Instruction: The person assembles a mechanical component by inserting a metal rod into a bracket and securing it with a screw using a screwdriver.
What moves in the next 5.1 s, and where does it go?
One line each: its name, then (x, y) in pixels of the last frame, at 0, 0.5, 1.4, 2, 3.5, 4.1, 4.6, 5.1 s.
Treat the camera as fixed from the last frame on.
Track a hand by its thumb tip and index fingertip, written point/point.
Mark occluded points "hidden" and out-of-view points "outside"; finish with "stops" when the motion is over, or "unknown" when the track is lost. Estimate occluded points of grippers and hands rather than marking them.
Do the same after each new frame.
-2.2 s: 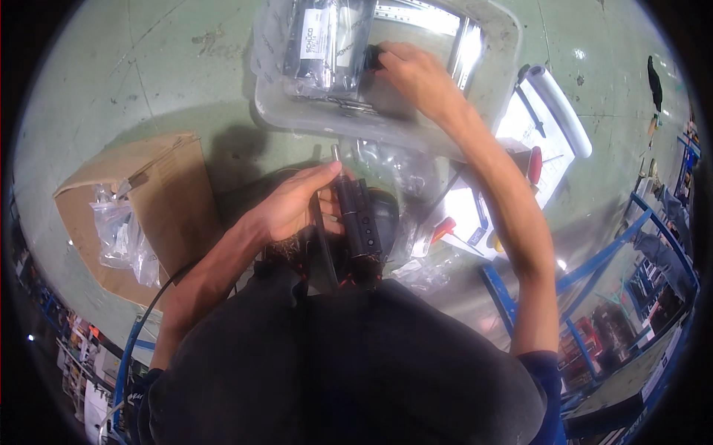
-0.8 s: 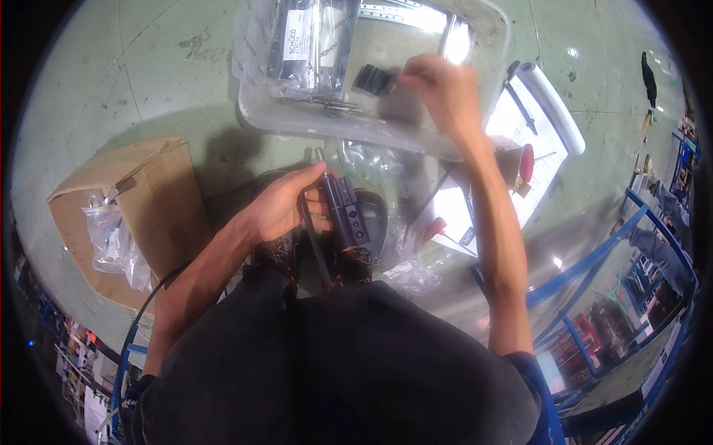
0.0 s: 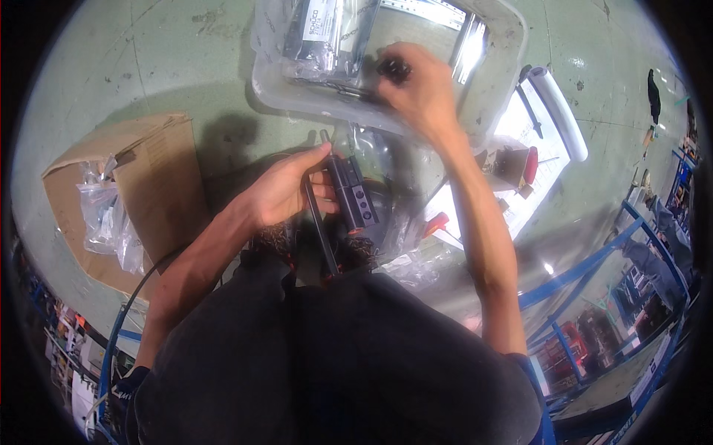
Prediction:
black hinge assembly with bracket and metal rod: (345, 195) (352, 202) (354, 211) (355, 209) (356, 196) (355, 201) (363, 184) (374, 190)
small black hinge block: (393, 70) (403, 242) (382, 249) (382, 245) (394, 229) (391, 230) (395, 211) (411, 210)
left hand: (326, 142)/(345, 160) (334, 150)/(353, 171) (341, 163)/(358, 184) (338, 161)/(354, 177) (358, 189)/(348, 160) (356, 188)/(347, 166) (348, 175)/(341, 154) (352, 203)/(319, 159)
right hand: (389, 80)/(387, 61) (411, 267)/(409, 223) (383, 275)/(388, 251) (392, 264)/(386, 254) (395, 238)/(398, 214) (387, 240)/(391, 212) (407, 221)/(404, 204) (425, 215)/(418, 200)

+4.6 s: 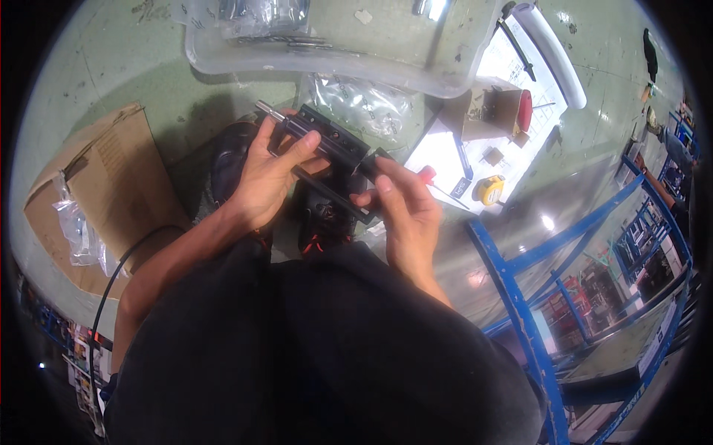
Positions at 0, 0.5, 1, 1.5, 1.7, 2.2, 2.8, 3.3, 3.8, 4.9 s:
black hinge assembly with bracket and metal rod: (329, 142) (341, 148) (359, 231) (357, 213) (356, 213) (350, 204) (351, 207) (354, 211) (353, 207) (345, 203)
small black hinge block: (369, 169) (388, 167) (379, 204) (363, 188) (363, 188) (354, 179) (355, 181) (357, 184) (354, 183) (344, 174)
left hand: (310, 134)/(303, 112) (318, 165)/(277, 121) (367, 242)/(387, 198) (359, 216)/(358, 186) (357, 214)/(360, 191) (353, 199)/(357, 191) (354, 203)/(354, 199) (352, 210)/(351, 203) (346, 204)/(346, 200) (341, 203)/(343, 196)
right hand: (383, 179)/(379, 160) (403, 171)/(395, 155) (390, 226)/(379, 210) (377, 201)/(389, 185) (373, 207)/(385, 186) (369, 198)/(380, 182) (371, 194)/(373, 183) (393, 195)/(375, 184) (380, 185)/(366, 174) (349, 193)/(363, 179)

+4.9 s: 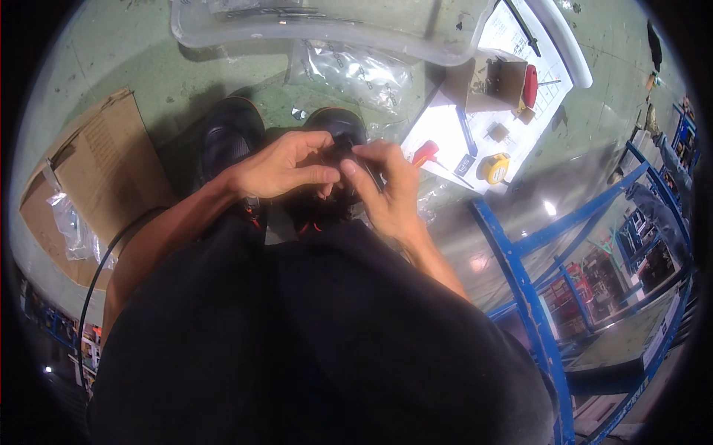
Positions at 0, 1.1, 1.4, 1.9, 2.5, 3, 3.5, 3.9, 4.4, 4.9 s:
black hinge assembly with bracket and metal rod: (343, 178) (382, 140) (391, 126) (406, 125) (399, 130) (388, 126) (374, 130) (369, 116) (355, 128) (348, 132)
left hand: (339, 179)/(341, 172) (379, 165)/(402, 139) (365, 117)/(412, 104) (376, 112)/(419, 109) (377, 132)/(416, 117) (371, 119)/(404, 100) (358, 119)/(396, 102) (348, 114)/(376, 92) (351, 121)/(380, 100) (347, 122)/(379, 98)
right hand: (347, 167)/(362, 152) (400, 172)/(429, 150) (400, 147)/(420, 121) (409, 147)/(431, 126) (408, 155)/(428, 130) (380, 135)/(408, 110) (377, 142)/(409, 124) (380, 131)/(402, 107) (376, 141)/(388, 123) (373, 143)/(391, 121)

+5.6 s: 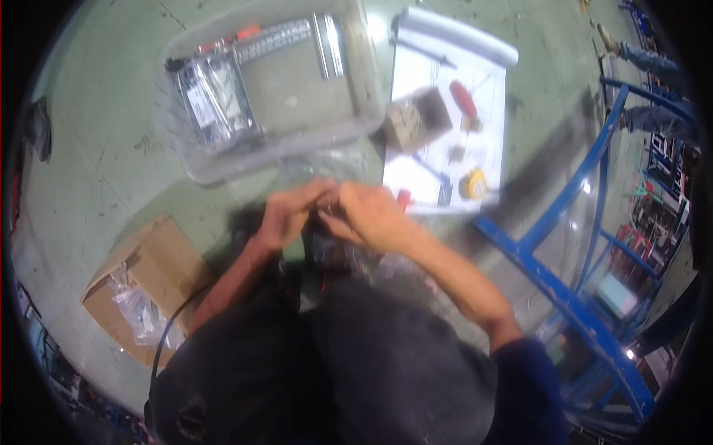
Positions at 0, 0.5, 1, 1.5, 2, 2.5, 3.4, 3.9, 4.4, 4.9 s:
black hinge assembly with bracket and metal rod: (328, 208) (334, 203) (331, 202) (331, 197) (329, 197) (327, 205) (360, 178) (363, 201) (452, 201) (432, 191)
small black hinge block: hidden hidden hidden hidden hidden hidden (400, 155) (401, 181) hidden hidden
left hand: (313, 202)/(328, 179) (321, 195)/(331, 177) (322, 203)/(333, 179) (320, 198)/(331, 174) (319, 201)/(331, 178) (320, 191)/(330, 168) (311, 210)/(308, 170) (308, 200)/(327, 193) (337, 219)/(347, 208) (332, 220)/(342, 209)
right hand: (327, 222)/(336, 202) (330, 219)/(337, 200) (328, 213)/(332, 190) (325, 208)/(333, 183) (327, 215)/(330, 192) (326, 207)/(329, 185) (422, 150)/(412, 157) (424, 182)/(415, 191) (463, 208)/(478, 202) (426, 200)/(440, 188)

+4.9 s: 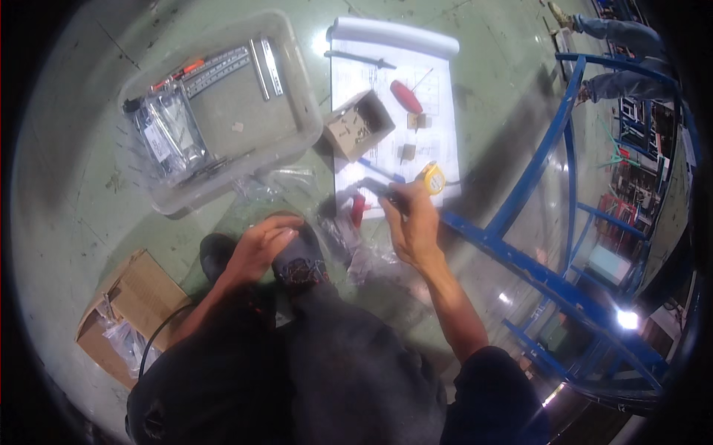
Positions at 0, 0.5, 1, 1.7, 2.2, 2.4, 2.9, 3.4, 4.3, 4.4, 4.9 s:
black hinge assembly with bracket and metal rod: (381, 191) (373, 193) (374, 196) (376, 187) (377, 186) (391, 190) (333, 204) (274, 209) (263, 217) (262, 214) (238, 216)
small black hinge block: hidden hidden hidden hidden hidden hidden (370, 188) (306, 194) (294, 210) (297, 208) hidden
left hand: (290, 234)/(299, 223) (287, 235)/(296, 222) (288, 234)/(297, 222) (292, 230)/(300, 218) (298, 231)/(307, 218) (298, 233)/(307, 221) (282, 207)/(299, 189) (218, 198)/(248, 199) (215, 195)/(233, 195) (211, 194)/(234, 192) (218, 205)/(237, 184)
right hand: (377, 201)/(388, 188) (369, 199)/(379, 186) (371, 198)/(384, 187) (385, 186)/(397, 178) (387, 192)/(395, 183) (397, 197)/(407, 187) (398, 185)/(387, 196) (329, 202)/(316, 189) (311, 196)/(289, 216) (315, 193)/(291, 213) (261, 259)/(262, 219)

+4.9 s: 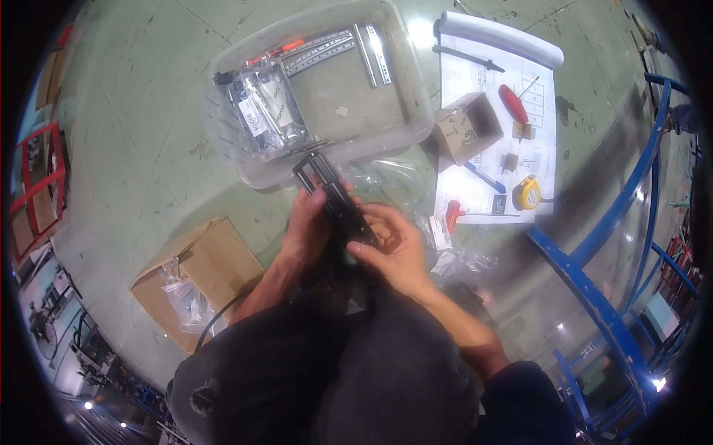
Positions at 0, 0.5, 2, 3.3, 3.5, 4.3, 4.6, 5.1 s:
black hinge assembly with bracket and metal rod: (334, 202) (341, 190) (340, 210) (311, 215) (314, 214) (311, 211) (300, 213) (300, 212)
red T-handle screwdriver: (513, 105) (513, 105) (516, 104) (391, 259) (394, 260) (413, 236) (399, 228) (404, 224)
left hand: (316, 189)/(336, 170) (336, 189)/(343, 165) (324, 172)/(361, 171) (298, 182)/(330, 180) (298, 180)/(333, 180) (305, 190)/(323, 183) (295, 188)/(315, 188) (298, 194)/(316, 193)
right hand: (352, 249)/(359, 209) (363, 227)/(376, 191) (510, 119)/(521, 105) (386, 250)/(388, 227) (390, 251)/(391, 227) (391, 252)/(408, 214) (416, 232)/(389, 209) (398, 242)/(404, 195)

